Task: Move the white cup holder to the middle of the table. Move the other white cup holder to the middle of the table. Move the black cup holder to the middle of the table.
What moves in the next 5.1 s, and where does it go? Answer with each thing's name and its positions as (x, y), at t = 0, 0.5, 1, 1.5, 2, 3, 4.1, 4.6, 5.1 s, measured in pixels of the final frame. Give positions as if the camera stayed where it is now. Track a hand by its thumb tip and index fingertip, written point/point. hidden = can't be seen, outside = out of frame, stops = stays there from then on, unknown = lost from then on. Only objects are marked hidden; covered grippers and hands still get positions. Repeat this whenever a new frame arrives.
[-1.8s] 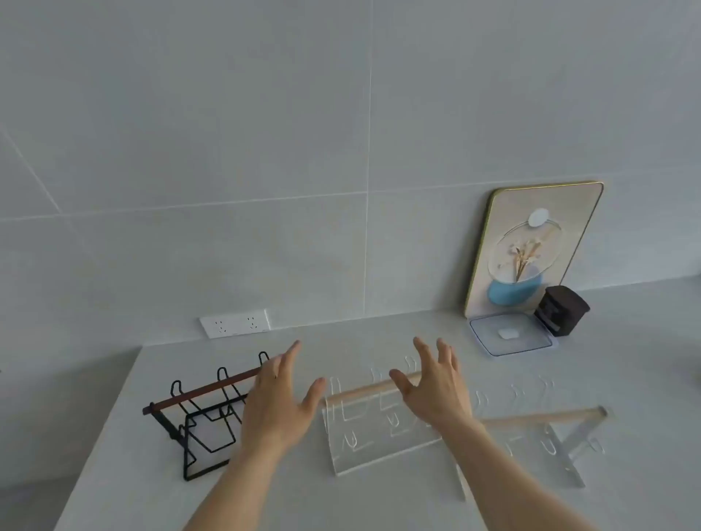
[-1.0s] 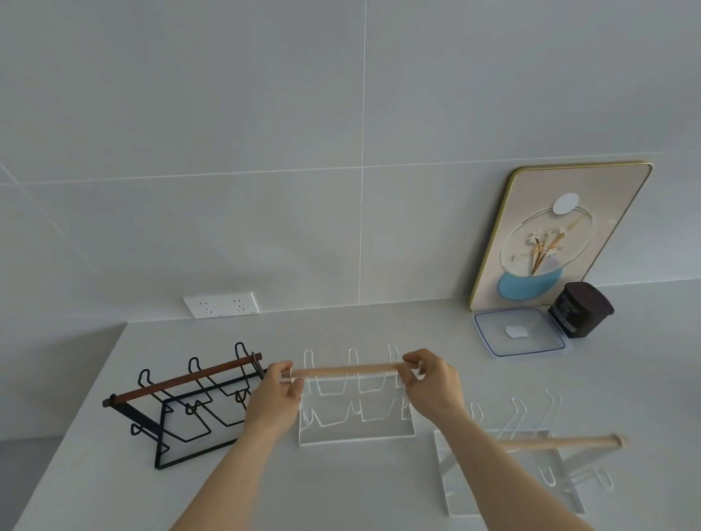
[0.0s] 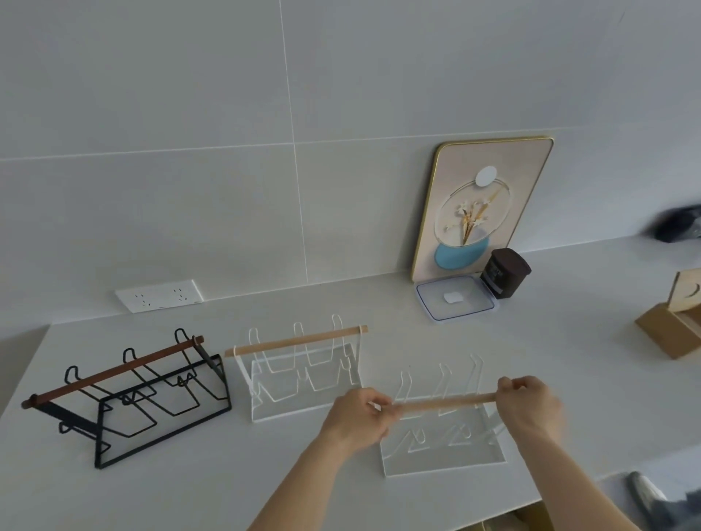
white cup holder with light wooden handle: (442, 425) (344, 440) (318, 421) (313, 413) (331, 407) (331, 407) (331, 407) (331, 407) (338, 407)
black cup holder with dark wooden handle: (142, 399) (142, 399) (142, 399) (142, 399) (155, 392) (128, 508) outside (360, 515) (361, 512)
left hand: (401, 409)/(395, 412) (284, 434)/(279, 439) (249, 414)/(245, 423) (236, 394)/(234, 411) (43, 381)/(35, 393) outside outside outside (271, 422)/(264, 409)
right hand: (506, 385)/(505, 391) (408, 380)/(407, 396) (373, 366)/(380, 384) (367, 358)/(371, 377) (212, 328)/(218, 336) (154, 449)/(159, 453) outside/(361, 527) (422, 456)/(424, 448) (391, 374)/(405, 355)

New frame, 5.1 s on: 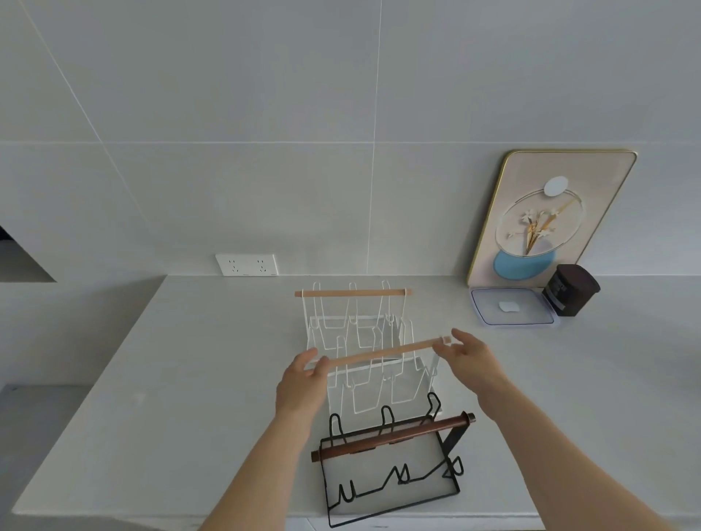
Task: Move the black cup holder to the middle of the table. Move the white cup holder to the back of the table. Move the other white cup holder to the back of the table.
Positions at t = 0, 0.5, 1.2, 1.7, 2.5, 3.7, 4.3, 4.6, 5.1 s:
white cup holder with light wooden handle: (353, 319) (353, 319) (353, 319) (353, 319) (353, 319) (351, 314) (280, 282) (207, 283) (179, 274)
white cup holder with light wooden handle: (380, 379) (360, 375) stops
black cup holder with dark wooden handle: (390, 461) (390, 461) (388, 463) (372, 447) (370, 426) stops
left hand: (326, 358)/(321, 351) (297, 344)/(297, 336) (328, 414)/(316, 440) (296, 411)/(298, 407) (278, 357)/(277, 354) (303, 289)/(307, 297) (223, 263)/(225, 262) (149, 260)/(156, 264) (124, 248)/(122, 249)
right hand: (433, 344)/(449, 335) (413, 333)/(418, 336) (438, 390)/(446, 417) (415, 386)/(426, 419) (431, 357)/(437, 373) (394, 293)/(406, 293) (327, 254)/(328, 253) (253, 257)/(255, 258) (219, 251)/(225, 254)

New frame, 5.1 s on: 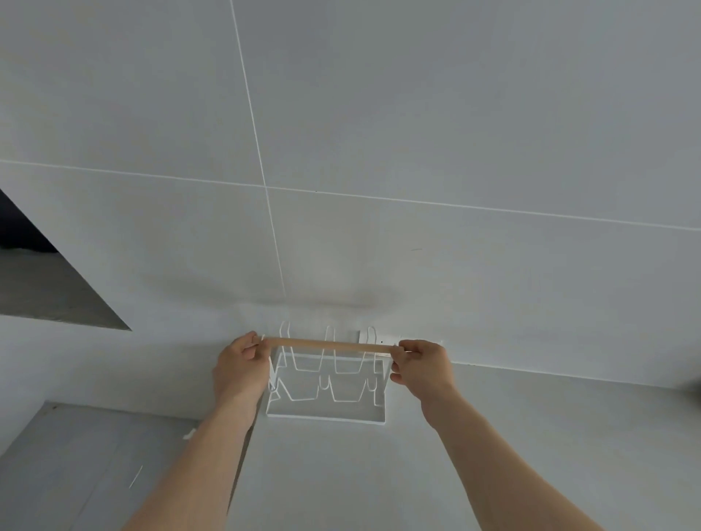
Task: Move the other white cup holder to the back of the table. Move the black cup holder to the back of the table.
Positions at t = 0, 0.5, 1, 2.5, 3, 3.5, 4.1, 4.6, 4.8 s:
white cup holder with light wooden handle: outside outside outside outside (474, 422) (449, 392) (445, 390) (449, 390) (453, 392)
left hand: (265, 341)/(255, 335) (269, 333)/(254, 321) (277, 346)/(255, 337) outside (446, 401)/(432, 402) (433, 370)/(401, 354) (421, 385)/(399, 365) (424, 386)/(403, 365) (434, 389)/(409, 375)
right hand: (394, 350)/(395, 349) (389, 339)/(395, 337) (414, 346)/(426, 344) outside (567, 406)/(572, 407) (530, 371)/(531, 369) (534, 368)/(534, 371) (532, 366)/(533, 370) (541, 365)/(540, 373)

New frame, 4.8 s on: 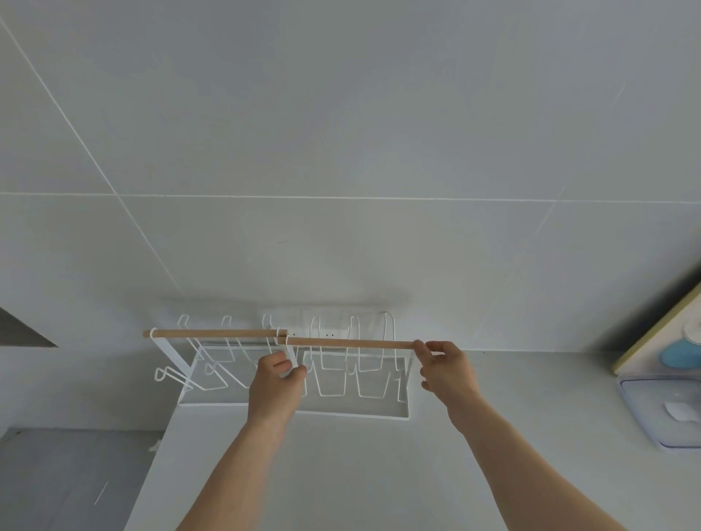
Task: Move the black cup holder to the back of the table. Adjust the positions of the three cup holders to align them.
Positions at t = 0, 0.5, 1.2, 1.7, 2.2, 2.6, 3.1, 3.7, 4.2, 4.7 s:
black cup holder with dark wooden handle: outside outside outside outside outside (519, 448) (493, 405) (493, 398) (481, 372) (478, 362)
left hand: (306, 371)/(292, 361) (392, 449)/(384, 447) outside outside (527, 518)/(495, 491) (483, 411)/(477, 410) (469, 389)/(460, 364) (457, 424)/(459, 370) (438, 389)/(446, 347) (450, 393)/(450, 345)
right hand: (414, 339)/(421, 348) (511, 441)/(517, 455) outside outside outside/(634, 511) (574, 420)/(584, 404) (547, 376)/(556, 361) (548, 412)/(545, 361) (536, 377)/(535, 335) (530, 366)/(529, 327)

